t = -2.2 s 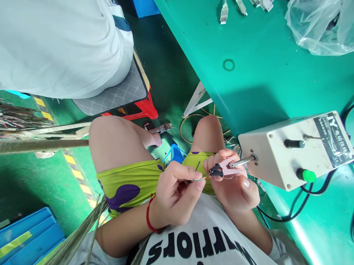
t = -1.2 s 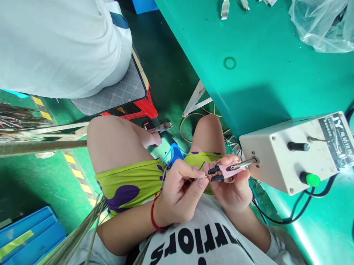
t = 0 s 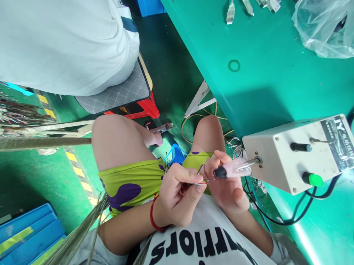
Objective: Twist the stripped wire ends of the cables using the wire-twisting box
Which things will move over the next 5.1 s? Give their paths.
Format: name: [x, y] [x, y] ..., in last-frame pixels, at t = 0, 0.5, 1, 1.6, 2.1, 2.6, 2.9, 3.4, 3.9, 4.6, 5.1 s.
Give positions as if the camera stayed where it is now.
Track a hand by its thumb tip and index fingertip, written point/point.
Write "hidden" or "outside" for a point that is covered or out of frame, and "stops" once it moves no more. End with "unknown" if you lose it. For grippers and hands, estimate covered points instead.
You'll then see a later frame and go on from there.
cable with stripped coloured wire ends: [198, 183] [199, 184] [209, 217] [213, 208] [210, 209] [208, 207] [209, 206] [210, 207] [207, 204] [199, 178] [203, 177]
left hand: [202, 185]/[201, 186] [202, 186]/[200, 184] [218, 226]/[220, 221] [221, 216]/[218, 208] [219, 209]/[215, 206] [217, 204]/[213, 205] [216, 207]/[212, 204] [214, 204]/[213, 207] [212, 200]/[212, 207] [207, 178]/[203, 178] [208, 177]/[207, 178]
right hand: [237, 192]/[217, 154] [235, 188]/[211, 159] [212, 210]/[212, 206] [223, 211]/[222, 210] [224, 214]/[224, 210] [235, 208]/[224, 211] [234, 208]/[223, 204] [250, 201]/[239, 205] [253, 175]/[229, 188] [258, 168]/[222, 159] [254, 167]/[223, 161]

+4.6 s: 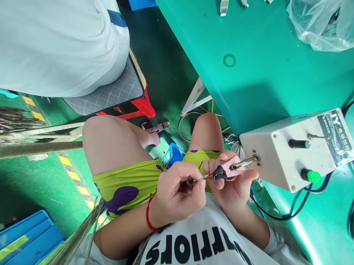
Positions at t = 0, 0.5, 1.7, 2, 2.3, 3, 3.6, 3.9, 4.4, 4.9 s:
left hand: [204, 179]/[201, 180] [206, 178]/[204, 179] [203, 182]/[203, 182] [198, 182]/[198, 182] [196, 182]/[198, 183] [202, 180]/[199, 181] [207, 177]/[205, 177] [209, 179]/[207, 179] [207, 180]/[206, 178] [206, 181]/[208, 179]
right hand: [256, 168]/[219, 159] [252, 166]/[220, 161] [218, 171]/[207, 159] [216, 170]/[207, 160] [221, 173]/[214, 160] [248, 170]/[219, 158] [247, 166]/[219, 160] [245, 180]/[215, 153] [218, 176]/[214, 167] [215, 179]/[210, 175]

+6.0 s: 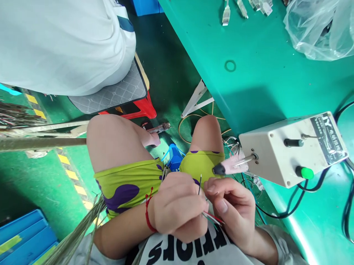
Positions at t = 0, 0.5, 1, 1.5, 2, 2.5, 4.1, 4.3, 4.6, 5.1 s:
cable with stripped coloured wire ends: [205, 211] [213, 214] [206, 207] [198, 179] [200, 176] [199, 176] [215, 229] [211, 216] [205, 205] [205, 199]
right hand: [214, 198]/[209, 193] [216, 200]/[211, 200] [222, 189]/[208, 196] [247, 168]/[219, 153] [248, 160]/[216, 156] [245, 174]/[207, 147] [213, 207]/[212, 207] [216, 222]/[213, 217] [212, 209]/[211, 210] [213, 202]/[212, 201]

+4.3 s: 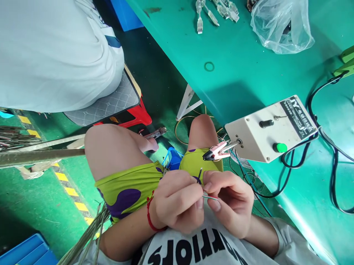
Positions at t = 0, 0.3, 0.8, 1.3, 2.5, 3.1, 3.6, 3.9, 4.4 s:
cable with stripped coloured wire ends: [204, 195] [198, 187] [198, 182] [190, 175] [193, 164] [193, 166] [183, 168] [186, 168] [188, 166]
left hand: [195, 195]/[204, 196] [195, 185]/[200, 189] [197, 183]/[200, 185] [190, 178]/[190, 172] [196, 165]/[196, 163] [198, 166]/[197, 165] [188, 170]/[189, 166] [191, 169]/[193, 167] [193, 166]/[194, 164]
right hand: [207, 198]/[204, 194] [203, 188]/[203, 189] [204, 182]/[203, 182] [220, 169]/[210, 174] [227, 148]/[210, 144] [215, 155]/[200, 143] [213, 154]/[204, 150] [222, 156]/[209, 144] [232, 147]/[209, 140]

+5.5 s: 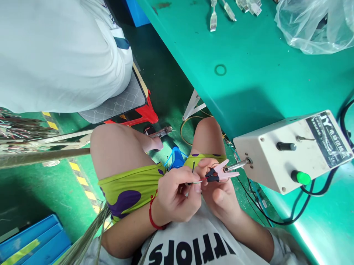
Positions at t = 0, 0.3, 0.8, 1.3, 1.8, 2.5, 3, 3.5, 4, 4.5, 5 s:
cable with stripped coloured wire ends: [194, 183] [194, 182] [195, 183] [195, 184] [194, 183] [196, 185] [196, 186] [196, 186] [195, 184] [192, 185] [187, 189]
left hand: [199, 184]/[199, 184] [199, 184]/[200, 183] [199, 184]/[199, 182] [199, 185]/[199, 184] [199, 183]/[199, 183] [199, 184]/[201, 185] [200, 185]/[202, 184] [198, 184]/[200, 185] [197, 184]/[200, 184] [194, 184]/[196, 185] [189, 187]/[192, 187]
right hand: [217, 190]/[203, 165] [230, 177]/[210, 164] [241, 170]/[220, 167] [242, 172]/[219, 166] [240, 173]/[218, 166] [210, 188]/[207, 174] [206, 182]/[205, 178] [199, 183]/[195, 152] [204, 176]/[194, 166] [202, 174]/[193, 169] [207, 174]/[196, 164]

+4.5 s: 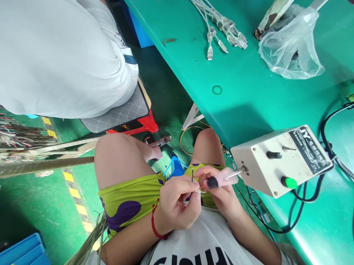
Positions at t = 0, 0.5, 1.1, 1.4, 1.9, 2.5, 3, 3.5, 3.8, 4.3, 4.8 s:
left hand: [197, 191]/[199, 191] [193, 193]/[196, 192] [196, 191]/[199, 192] [197, 190]/[199, 191] [201, 190]/[202, 189] [201, 190]/[202, 190] [201, 191]/[203, 191] stops
right hand: [204, 181]/[195, 177] [208, 180]/[198, 171] [236, 186]/[215, 170] [239, 175]/[216, 168] [237, 174]/[217, 171] [238, 177]/[216, 171] [225, 191]/[210, 174] [209, 189]/[206, 180] [208, 189]/[206, 182] [203, 205]/[193, 174] [204, 203]/[205, 197]

